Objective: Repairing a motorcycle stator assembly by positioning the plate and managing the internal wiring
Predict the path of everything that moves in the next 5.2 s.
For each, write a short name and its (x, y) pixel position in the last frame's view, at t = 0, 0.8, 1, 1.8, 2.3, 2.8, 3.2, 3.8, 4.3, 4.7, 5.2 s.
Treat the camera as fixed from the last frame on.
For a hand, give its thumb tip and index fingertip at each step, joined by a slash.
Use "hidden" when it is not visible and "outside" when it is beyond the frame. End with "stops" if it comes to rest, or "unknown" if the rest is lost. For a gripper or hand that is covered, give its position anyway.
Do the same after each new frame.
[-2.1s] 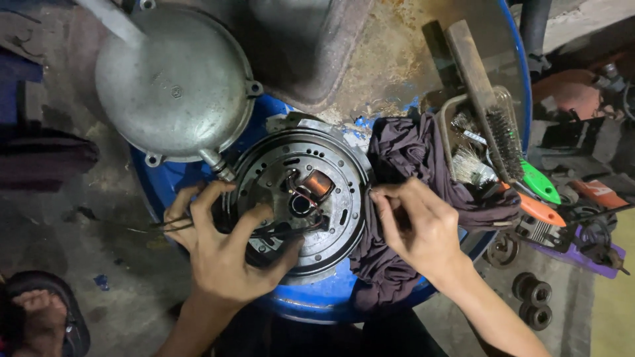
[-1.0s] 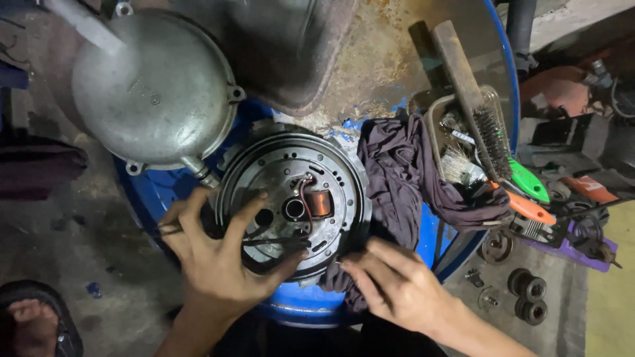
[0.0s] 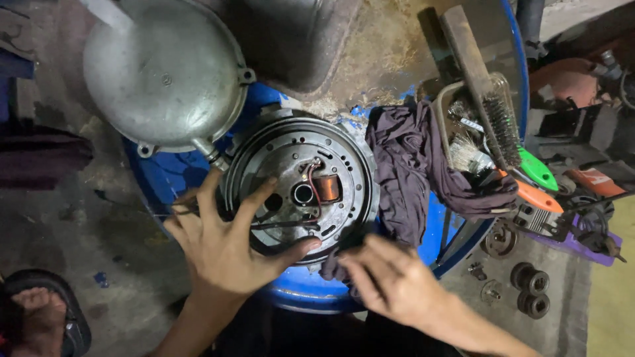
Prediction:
dark purple rag: (399, 188) (400, 189) (400, 192) (388, 232) (398, 190) (388, 223) (382, 217) (384, 214) (382, 210) (381, 213) (378, 221)
thin metal wire pick: hidden hidden hidden (369, 191) (373, 188) (377, 184) (381, 181) (364, 143) (360, 142) (358, 144) (355, 148)
right hand: (345, 266)/(339, 261) (338, 272)/(335, 267) (309, 280)/(306, 276) (375, 198)/(379, 195) (345, 256)/(347, 251) (392, 194)/(401, 207) (388, 185)/(392, 192) (372, 146)/(375, 148) (369, 147)/(369, 149) (386, 203)/(392, 220) (385, 195)/(386, 194)

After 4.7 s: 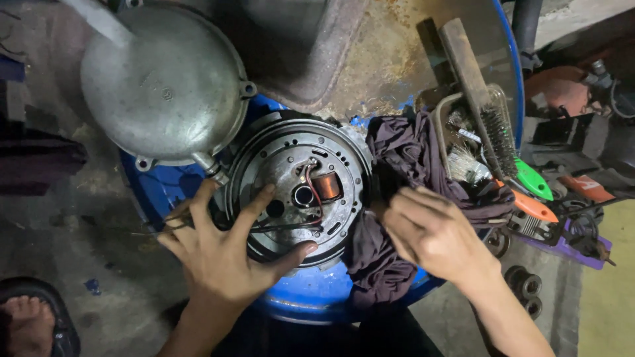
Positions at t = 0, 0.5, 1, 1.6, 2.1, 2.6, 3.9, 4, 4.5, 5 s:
thin metal wire pick: (357, 157) (355, 160) (352, 164) (345, 165) (355, 162) (351, 163) (352, 162) (351, 163) (358, 163) (349, 164)
right hand: (385, 214)/(391, 231) (385, 207)/(386, 206) (359, 168)/(362, 163) (352, 170)/(368, 185) (365, 164)/(364, 162) (360, 165)/(360, 163) (362, 165)/(356, 161) (363, 164)/(356, 162) (370, 166)/(365, 159) (361, 166)/(354, 160)

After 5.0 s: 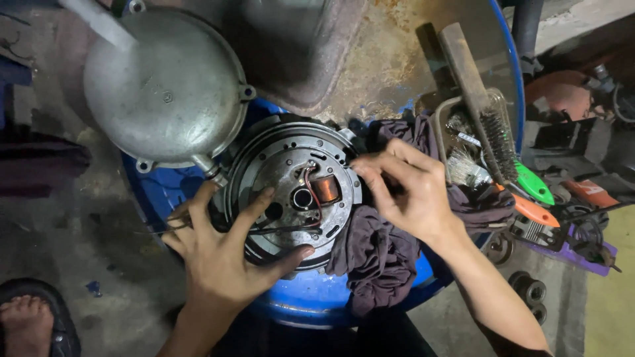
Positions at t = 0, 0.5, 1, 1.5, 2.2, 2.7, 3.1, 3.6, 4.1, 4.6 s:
thin metal wire pick: (348, 167) (344, 165) (344, 165) (348, 165) (375, 194) (382, 203) (386, 209) (390, 216) (394, 224) (377, 216)
left hand: (310, 250)/(268, 193) (310, 254)/(268, 191) (310, 252)/(269, 193) (308, 255)/(270, 195) outside/(194, 323) (379, 204)/(385, 189) (353, 195)/(387, 206) (390, 223)/(384, 214) (395, 236)/(394, 199) (372, 221)/(383, 189)
right hand: (360, 169)/(354, 163) (358, 170)/(350, 162) (356, 170)/(350, 162) (360, 169)/(356, 161) (383, 197)/(381, 201) (393, 224)/(383, 200) (392, 220)/(381, 212) (400, 229)/(390, 218) (407, 233)/(393, 224) (391, 229)/(385, 216)

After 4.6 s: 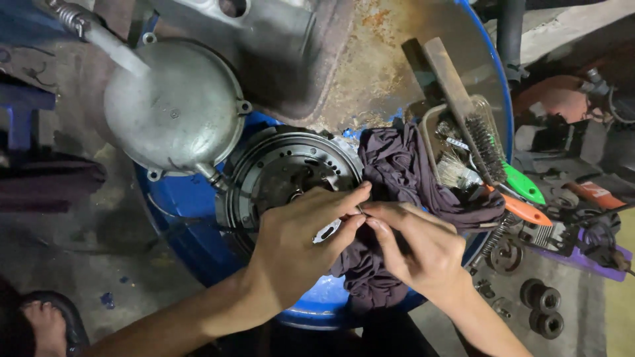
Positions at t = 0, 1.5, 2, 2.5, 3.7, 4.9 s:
thin metal wire pick: (361, 211) (370, 197) (369, 194) (364, 188) (371, 194) (370, 203)
left hand: (357, 216)/(365, 186) (363, 203)/(364, 199) (363, 198)/(366, 197) (359, 197)/(358, 194) (363, 198)/(359, 192) (360, 195)/(354, 204)
right hand: (374, 223)/(369, 211) (377, 196)/(380, 201) (370, 196)/(376, 202) (386, 192)/(373, 179) (381, 204)/(380, 197) (380, 215)/(376, 208)

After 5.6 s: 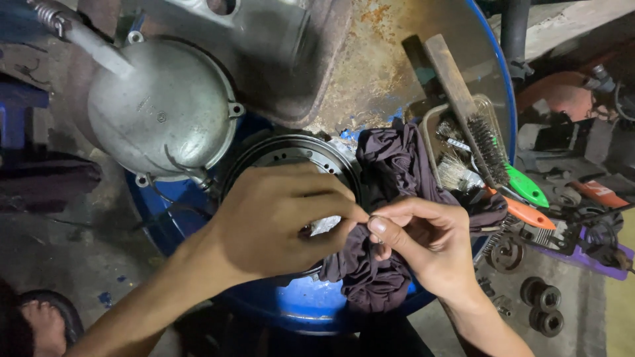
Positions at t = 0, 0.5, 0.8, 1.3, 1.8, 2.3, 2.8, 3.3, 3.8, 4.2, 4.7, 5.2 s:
thin metal wire pick: (369, 219) (361, 235) (360, 238) (354, 237) (353, 231) (342, 172) (343, 175) (339, 176) (346, 178) (335, 155) (336, 201) (328, 157)
left hand: (355, 212)/(359, 220) (343, 242)/(353, 238) (339, 248)/(350, 242) (340, 238)/(338, 240) (334, 225)/(323, 232) (320, 185)/(330, 171) (325, 185)/(329, 182) (326, 187)/(334, 174) (330, 183)/(329, 186) (330, 183)/(324, 188) (304, 176)/(312, 175) (305, 176)/(311, 169)
right hand: (372, 227)/(372, 221) (368, 241)/(366, 237) (366, 246)/(361, 241) (362, 247)/(358, 241) (359, 241)/(356, 236) (353, 179)/(347, 173) (354, 178)/(349, 171) (355, 185)/(344, 171) (350, 185)/(350, 176) (342, 163)/(340, 153) (340, 208)/(344, 200) (335, 162)/(331, 156)

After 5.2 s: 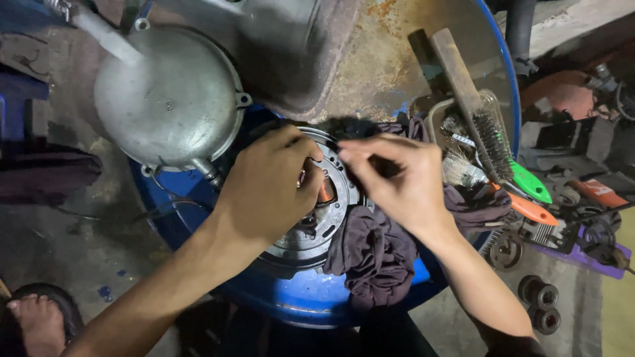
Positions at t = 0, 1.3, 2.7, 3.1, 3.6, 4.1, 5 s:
thin metal wire pick: (336, 149) (347, 159) (341, 165) (340, 165) (346, 157) (344, 159) (340, 161)
right hand: (343, 154)/(340, 148) (358, 162)/(356, 156) (347, 168)/(349, 160) (349, 164)/(350, 163) (356, 159)/(357, 153) (351, 160)/(351, 154) (352, 162)/(347, 157)

